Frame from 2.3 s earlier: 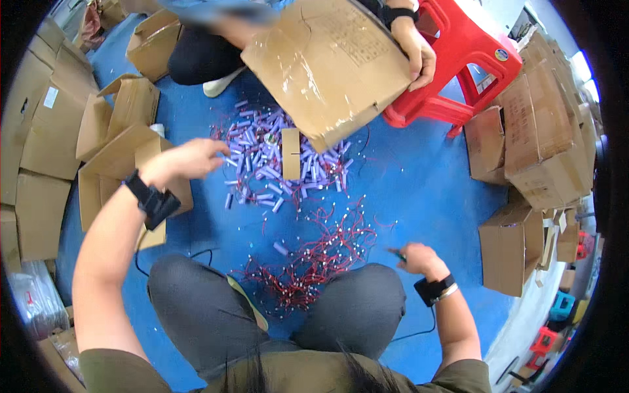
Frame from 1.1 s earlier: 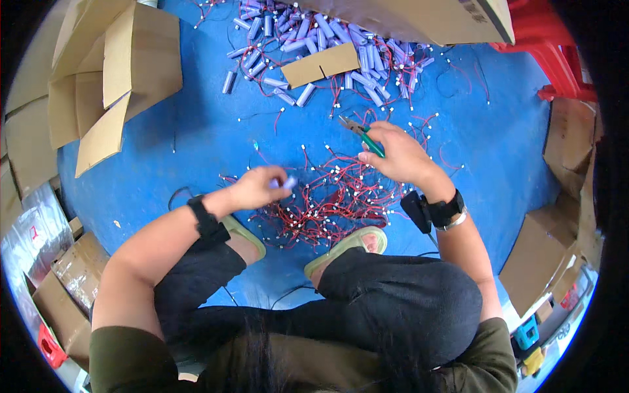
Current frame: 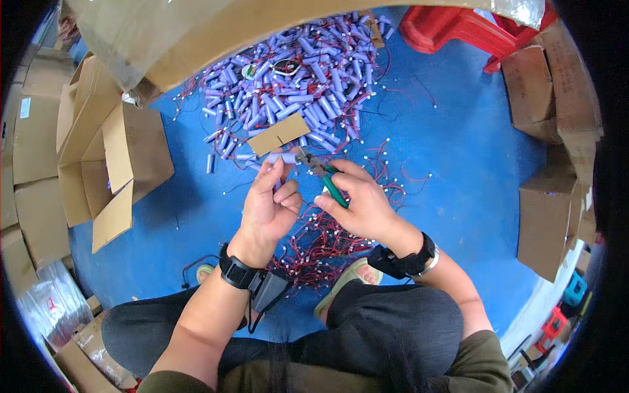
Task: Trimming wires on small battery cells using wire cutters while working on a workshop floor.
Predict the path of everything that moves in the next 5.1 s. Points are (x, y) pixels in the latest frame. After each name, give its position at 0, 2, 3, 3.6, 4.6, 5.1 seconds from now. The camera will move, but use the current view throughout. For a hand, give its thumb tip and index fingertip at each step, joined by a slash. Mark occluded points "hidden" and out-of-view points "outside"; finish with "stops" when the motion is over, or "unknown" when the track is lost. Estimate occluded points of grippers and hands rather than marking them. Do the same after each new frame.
green-handled wire cutters: (325, 175) (317, 206) (337, 173) (337, 188) (308, 174) (345, 215)
purple battery cell: hidden hidden (272, 138) (253, 143) (279, 169) (293, 174)
left hand: (272, 159)/(277, 151) (89, 162)/(93, 163) (276, 146)/(277, 142) (258, 142)/(263, 140) (286, 180)/(288, 172) (289, 190)/(296, 178)
right hand: (318, 203)/(335, 192) (322, 221)/(321, 205) (336, 197)/(345, 185) (333, 210)/(343, 197) (318, 203)/(332, 191) (352, 226)/(339, 237)

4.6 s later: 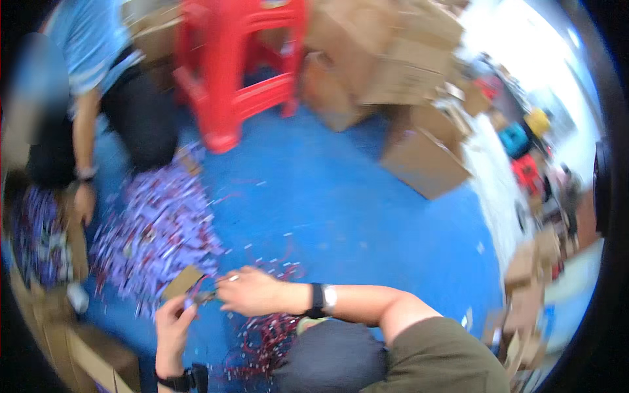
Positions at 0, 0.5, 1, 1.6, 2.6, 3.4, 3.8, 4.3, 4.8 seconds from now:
green-handled wire cutters: (206, 296) (232, 307) (259, 285) (234, 292) (241, 265) (256, 285) (235, 278) (234, 282) (236, 283)
purple battery cell: (188, 304) (192, 302) (165, 283) (205, 297) (216, 299) (188, 299) (192, 297) (194, 297) (197, 299)
left hand: (195, 307)/(195, 302) (196, 313)/(197, 303) (172, 286)/(168, 274) (196, 288)/(198, 292) (223, 300)/(226, 301) (195, 294)/(197, 290) (198, 289)/(204, 280) (202, 291)/(210, 283) (208, 292)/(214, 284)
right hand: (226, 309)/(229, 296) (239, 310)/(244, 321) (273, 294)/(275, 284) (247, 307)/(244, 294) (246, 278)/(253, 271) (270, 294)/(267, 282) (246, 293)/(246, 280) stops

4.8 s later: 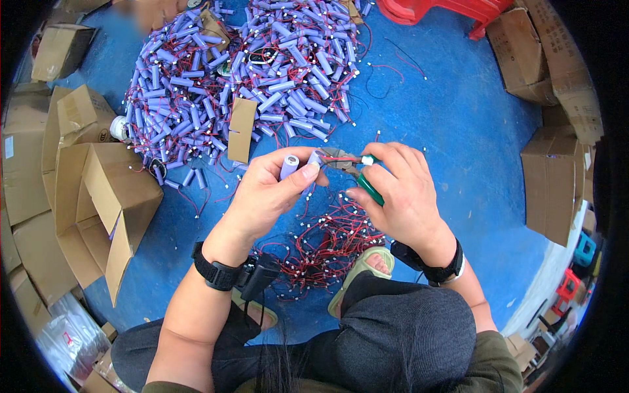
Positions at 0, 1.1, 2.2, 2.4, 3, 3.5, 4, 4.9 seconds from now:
green-handled wire cutters: (354, 171) (362, 172) (359, 179) (360, 180) (357, 182) (339, 170) (338, 182) (332, 187)
purple battery cell: (289, 167) (187, 115) hidden hidden hidden (291, 165) (288, 179) (278, 160)
purple battery cell: (313, 162) (199, 103) (195, 85) (197, 85) (191, 90) (303, 172) (302, 177) (294, 161)
left hand: (314, 165)/(325, 156) (188, 106)/(200, 100) (186, 82)/(191, 83) (187, 81)/(192, 83) (201, 90)/(204, 90) (301, 169)/(314, 164) (305, 190)/(311, 176) (297, 154)/(300, 147)
right hand: (355, 195)/(369, 180) (364, 194)/(372, 180) (362, 200)/(369, 186) (362, 200)/(371, 186) (359, 202)/(367, 188) (336, 194)/(346, 177) (340, 209)/(351, 192) (334, 216)/(351, 200)

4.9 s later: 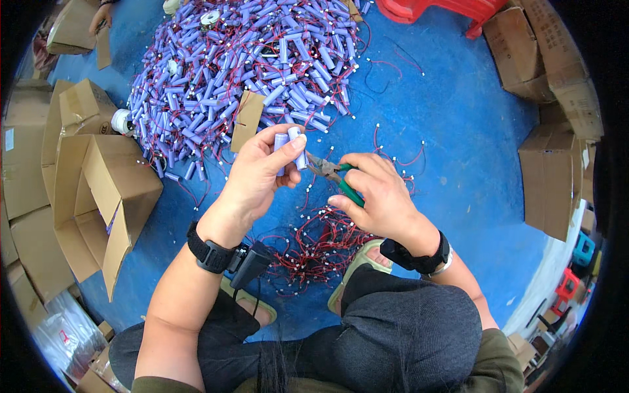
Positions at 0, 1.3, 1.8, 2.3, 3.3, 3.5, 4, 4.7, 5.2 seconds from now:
green-handled wire cutters: (334, 174) (350, 158) (362, 217) (357, 170) (343, 173) (352, 168) (354, 176) (353, 179) (353, 172)
purple battery cell: (297, 146) (313, 151) (75, 159) hidden hidden hidden hidden hidden hidden
purple battery cell: (289, 152) (289, 152) (289, 152) (289, 152) (307, 144) (317, 152) (320, 156) (296, 137) (312, 148)
left hand: (300, 139)/(303, 135) (317, 160)/(307, 156) (74, 159)/(78, 153) (277, 182)/(283, 169) (310, 149)/(303, 137) (320, 154)/(315, 141) (321, 162)/(320, 147) (285, 128)/(290, 127) (295, 140)/(309, 129)
right hand: (336, 203)/(352, 187) (348, 182)/(369, 174) (368, 233)/(371, 219) (351, 190)/(344, 183) (344, 201)/(349, 181) (350, 195)/(359, 179) (351, 201)/(361, 199) (354, 209)/(367, 197) (352, 202)/(370, 197)

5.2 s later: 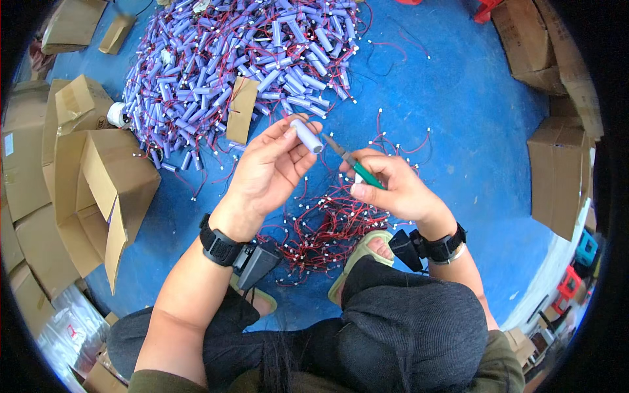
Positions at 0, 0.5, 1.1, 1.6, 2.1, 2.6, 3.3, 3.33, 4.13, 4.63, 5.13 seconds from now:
green-handled wire cutters: (351, 162) (350, 161) (353, 154) (358, 140) (382, 207) (578, 198) (348, 155) (343, 152) (346, 151) (348, 153) (350, 161)
purple battery cell: (307, 137) (308, 128) (315, 144) (312, 145) (105, 123) hidden hidden hidden hidden hidden hidden
purple battery cell: hidden hidden hidden hidden hidden hidden (283, 141) (283, 138) (308, 144) (311, 145) (310, 151)
left hand: (288, 128)/(303, 116) (287, 131)/(302, 118) (321, 152)/(322, 135) (319, 147)/(310, 149) (107, 129)/(109, 143) (140, 115)/(142, 105) (291, 140)/(293, 137) (292, 140)/(293, 136) (312, 152)/(317, 140) (314, 154)/(320, 143) (311, 157)/(321, 149)
right hand: (349, 194)/(369, 189) (349, 193)/(352, 189) (346, 186)/(364, 176) (360, 163)/(373, 157) (387, 225)/(383, 211) (585, 187)/(581, 181) (348, 181)/(350, 162) (344, 179)/(345, 159) (345, 178)/(352, 159) (351, 183)/(356, 164) (351, 191)/(359, 172)

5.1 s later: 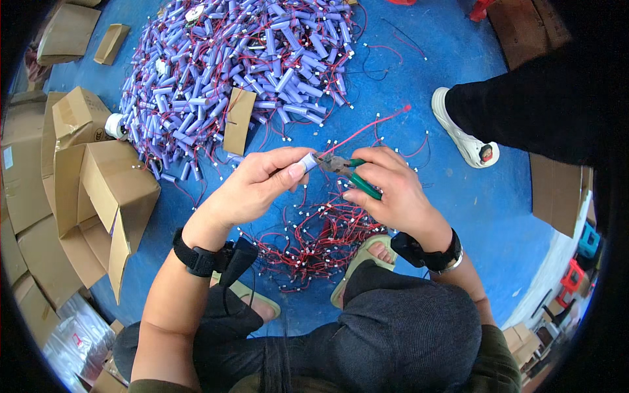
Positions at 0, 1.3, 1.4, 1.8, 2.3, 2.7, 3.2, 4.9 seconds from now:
green-handled wire cutters: (347, 170) (342, 180) (343, 181) (339, 176) (352, 168) (367, 153) (359, 228) (389, 127)
purple battery cell: (306, 163) (297, 148) (297, 148) (297, 146) (318, 154) (317, 179) hidden hidden
left hand: (307, 169)/(318, 159) (293, 138)/(301, 136) (293, 139)/(301, 135) (294, 138)/(298, 136) (318, 160)/(312, 132) (320, 186)/(319, 191) (296, 117)/(296, 104) (323, 167)/(319, 171)
right hand: (349, 200)/(356, 180) (343, 209)/(360, 193) (343, 212)/(360, 196) (340, 206)/(356, 192) (344, 194)/(365, 183) (367, 170)/(381, 170) (368, 244)/(369, 233) (382, 159)/(390, 160)

